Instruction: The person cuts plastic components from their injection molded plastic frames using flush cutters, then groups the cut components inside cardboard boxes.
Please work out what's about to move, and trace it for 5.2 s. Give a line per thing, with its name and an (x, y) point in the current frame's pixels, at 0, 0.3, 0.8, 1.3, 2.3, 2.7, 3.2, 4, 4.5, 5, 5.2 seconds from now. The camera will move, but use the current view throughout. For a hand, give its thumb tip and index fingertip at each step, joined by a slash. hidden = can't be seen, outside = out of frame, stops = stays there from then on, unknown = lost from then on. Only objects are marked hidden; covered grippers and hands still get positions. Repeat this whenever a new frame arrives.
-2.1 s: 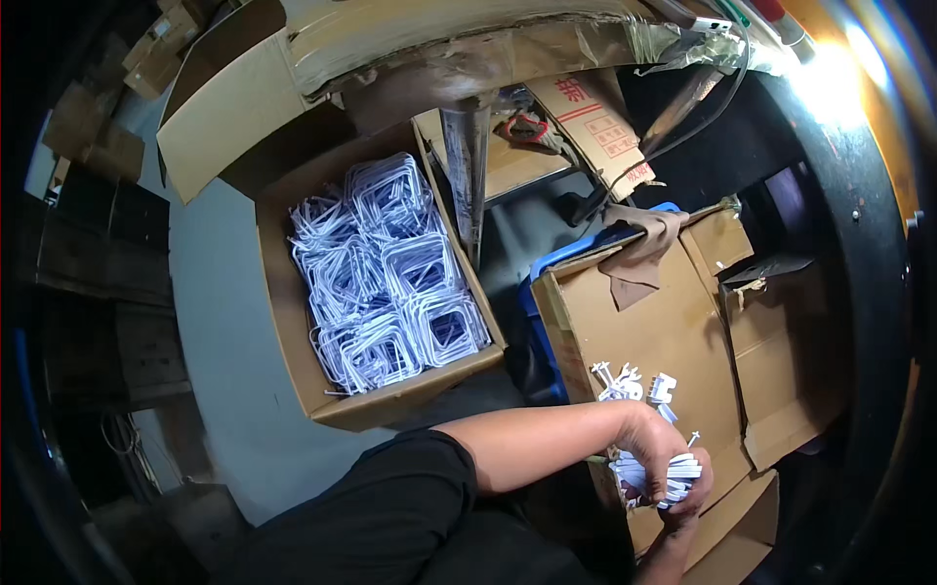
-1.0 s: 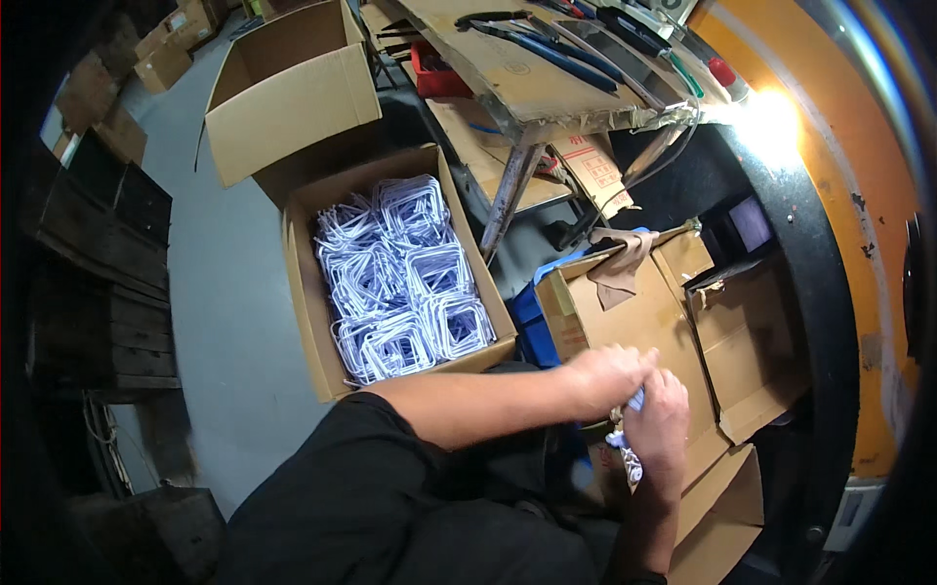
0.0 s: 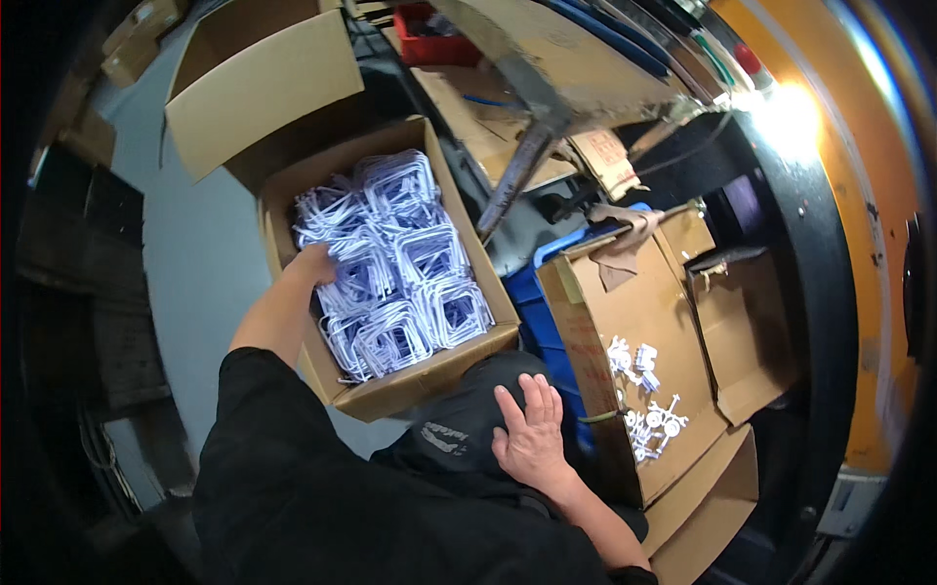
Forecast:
green-handled flush cutters: (602, 415) (602, 415) (602, 415) (602, 415) (602, 406) (603, 402) (594, 409) (675, 398) (648, 396) stops
white molded plastic frame with two discs: (665, 420) (665, 420) (665, 420) (665, 420) (658, 335) (651, 323) (654, 332) (661, 348) (659, 369) stops
left hand: (327, 274)/(326, 259) (324, 278)/(317, 259) (329, 284)/(319, 249) (402, 270)/(403, 234) (669, 348)/(665, 329) (656, 303)/(656, 310) (661, 306)/(662, 322) (678, 326)/(668, 339) (676, 347)/(669, 355) stops
right hand: (500, 433)/(501, 391) (494, 437)/(493, 396) (481, 437)/(487, 393) (638, 421)/(661, 403) (637, 397)/(669, 378) (589, 408)/(609, 378) (597, 403)/(596, 391) (686, 401)/(682, 387) (637, 399)/(657, 379) stops

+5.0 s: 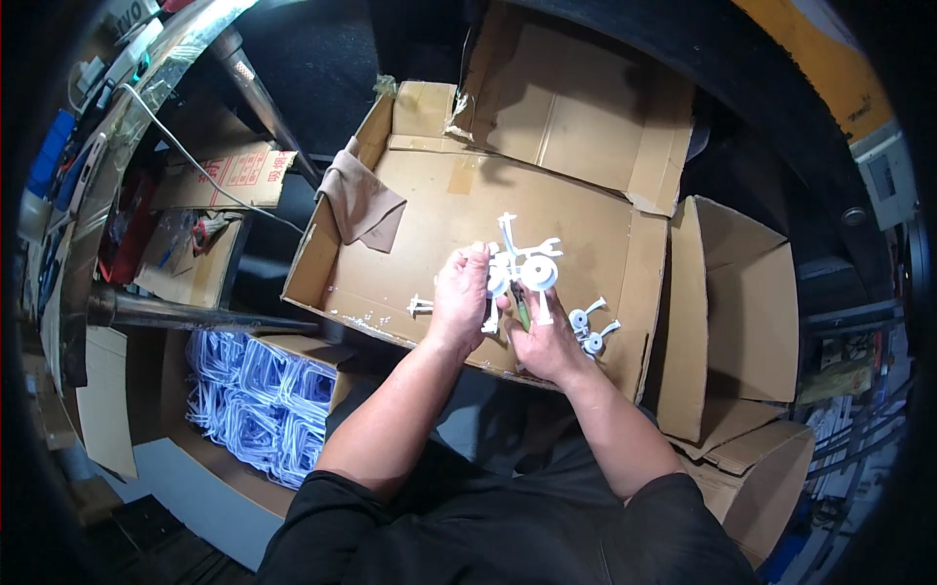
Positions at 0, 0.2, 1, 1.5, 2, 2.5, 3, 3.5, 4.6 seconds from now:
green-handled flush cutters: (520, 304) (522, 306) (563, 281) (582, 273) (563, 291) (531, 298) (517, 305) (519, 314) (560, 286)
white molded plastic frame with two discs: (517, 259) (521, 262) (510, 263) (542, 273) (526, 277) (492, 261) (496, 265) (507, 269) (535, 287)
left hand: (483, 246)/(492, 257) (489, 248)/(497, 258) (490, 247)/(487, 257) (497, 266)/(489, 249) (509, 271)/(519, 278) (472, 249)/(491, 262) (473, 248)/(485, 262) (486, 254)/(494, 270) (510, 266)/(504, 275)
right hand: (515, 317)/(519, 274) (512, 317)/(516, 283) (536, 293)/(539, 266) (573, 283)/(556, 271) (547, 303)/(541, 286) (535, 313)/(543, 269) (529, 322)/(531, 278) (522, 322)/(524, 293) (543, 295)/(540, 285)

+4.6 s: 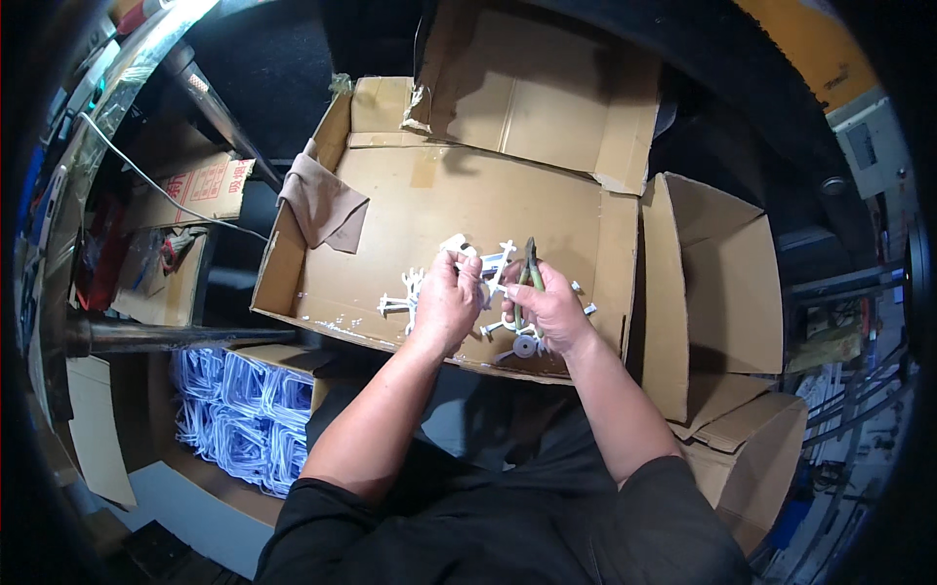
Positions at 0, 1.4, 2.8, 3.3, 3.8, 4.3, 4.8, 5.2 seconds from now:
green-handled flush cutters: (529, 273) (528, 311) (519, 283) (562, 261) (510, 291) (508, 294) (517, 287) (519, 281)
white molded plastic frame with two discs: hidden (513, 314) (499, 273) (499, 263) (493, 249) (497, 256) (466, 238) (495, 268)
bunch of cut white plastic disc components: (466, 281) (448, 289) (471, 300) (468, 297) (463, 295) (465, 302) (446, 292) (470, 294)
left hand: (476, 257)/(471, 267) (453, 245)/(457, 249) (488, 286)/(482, 264) (470, 251)/(471, 244) (452, 243)/(465, 240) (460, 247)/(477, 252) (431, 237)/(441, 240) (476, 258)/(478, 261)
right hand: (512, 285)/(509, 274) (538, 324)/(532, 312) (516, 289)/(515, 271) (540, 270)/(544, 240) (501, 301)/(500, 269) (497, 297)/(495, 275) (511, 293)/(515, 288) (506, 280)/(508, 268)

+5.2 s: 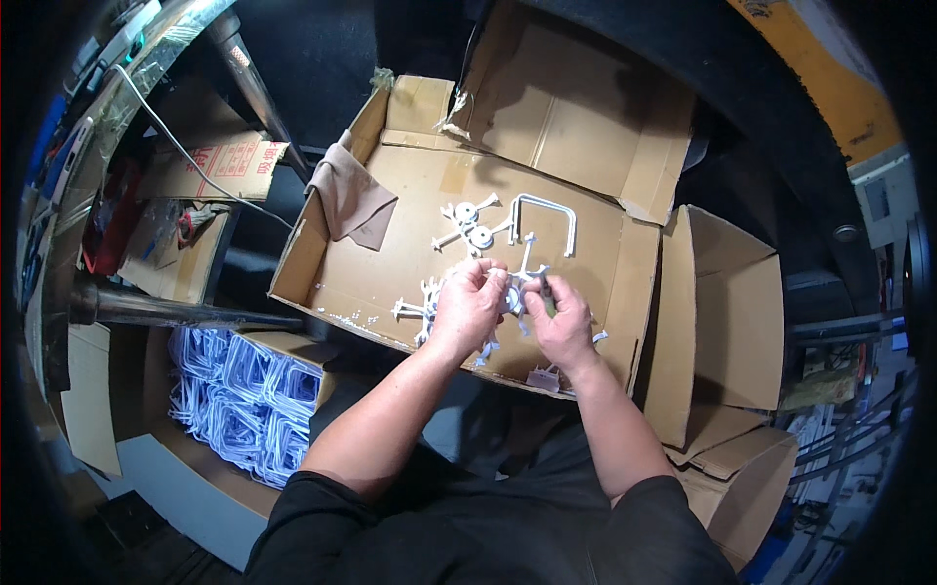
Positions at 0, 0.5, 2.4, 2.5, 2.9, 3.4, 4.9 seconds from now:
green-handled flush cutters: (543, 297) (585, 278) (529, 305) (529, 305) (528, 310) (572, 279) (583, 330)
white molded plastic frame with two discs: (523, 282) (542, 267) (521, 268) (521, 268) (520, 271) (520, 272) hidden
bunch of cut white plastic disc components: (493, 304) (494, 297) (495, 307) (495, 307) (491, 309) (492, 309) (473, 282)
left hand: (503, 270)/(504, 272) (502, 261)/(507, 271) (500, 260)/(503, 264) (498, 260)/(502, 265) (492, 260)/(500, 268) (493, 262)/(493, 271) (447, 225)/(470, 235)
right hand: (530, 294)/(533, 283) (577, 271)/(568, 267) (530, 308)/(531, 282) (528, 310)/(529, 286) (522, 311)/(524, 303) (549, 281)/(546, 266) (579, 342)/(577, 338)

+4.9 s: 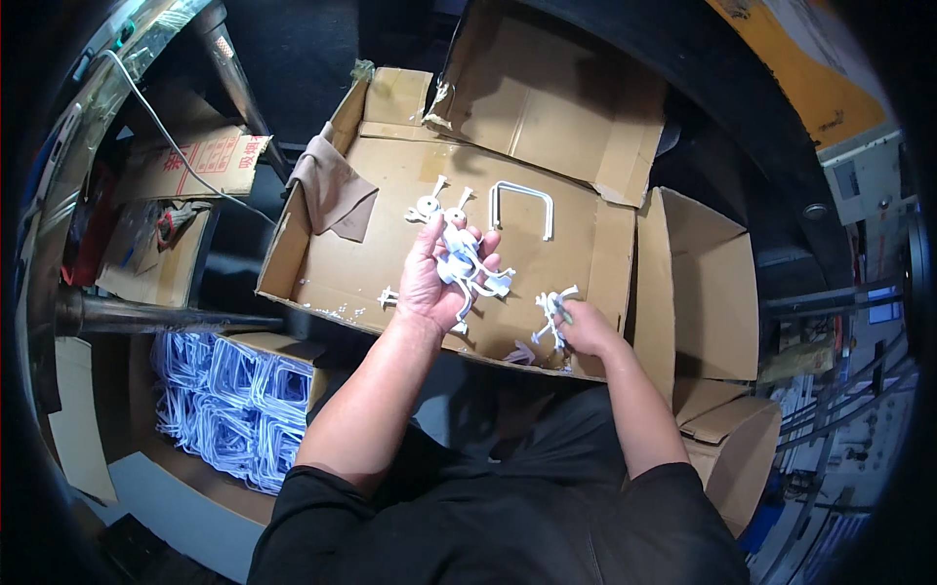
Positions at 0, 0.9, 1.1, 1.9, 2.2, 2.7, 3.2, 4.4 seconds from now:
green-handled flush cutters: (565, 312) (584, 271) (583, 266) (576, 262) (580, 260) (575, 261) (552, 273) (511, 298)
white molded plastic frame with two discs: (553, 313) (553, 294) (559, 291) (549, 286) (549, 282) (545, 276) (512, 254) (504, 256)
bunch of cut white plastic disc components: (463, 268) (489, 306) (496, 315) (487, 307) (479, 287) (497, 302) (481, 285) (477, 286)
left hand: (435, 213)/(458, 223) (512, 267)/(513, 256) (521, 275)/(528, 265) (508, 272)/(515, 275) (493, 253)/(500, 249) (503, 265)/(517, 265) (486, 251)/(488, 241) (479, 246)/(476, 241)
right hand: (562, 324)/(559, 320) (575, 293)/(566, 285) (575, 281)/(566, 276) (570, 280)/(560, 273) (571, 278)/(564, 270) (560, 270)/(555, 262) (546, 280)/(545, 254) (510, 303)/(505, 280)

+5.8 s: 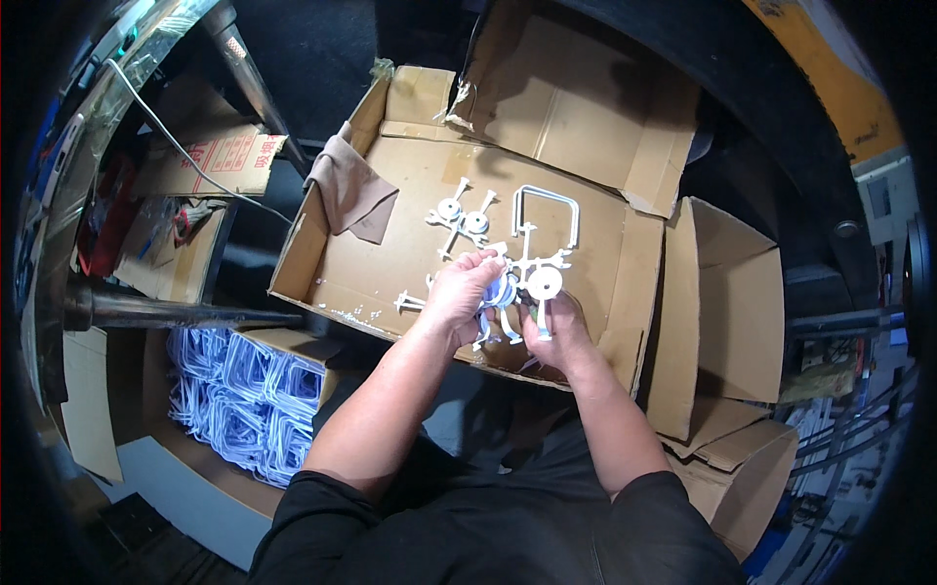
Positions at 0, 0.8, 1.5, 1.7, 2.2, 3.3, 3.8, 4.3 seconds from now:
green-handled flush cutters: (531, 307) (531, 307) (539, 294) (561, 285) (603, 283) (568, 284) (542, 299) (542, 301)
white molded plastic frame with two discs: (526, 271) (518, 263) (527, 287) (534, 276) (558, 286) (531, 263) stops
left hand: (500, 258)/(503, 255) (496, 256)/(490, 249) (525, 296)/(519, 268) (524, 285)/(510, 255) (521, 272)/(524, 269) (510, 265)/(508, 251) stops
right hand: (527, 309)/(521, 293) (524, 308)/(519, 298) (532, 298)/(534, 266) (549, 288)/(550, 267) (586, 287)/(589, 273) (559, 290)/(556, 266) (546, 304)/(537, 277) (536, 303)/(534, 288)

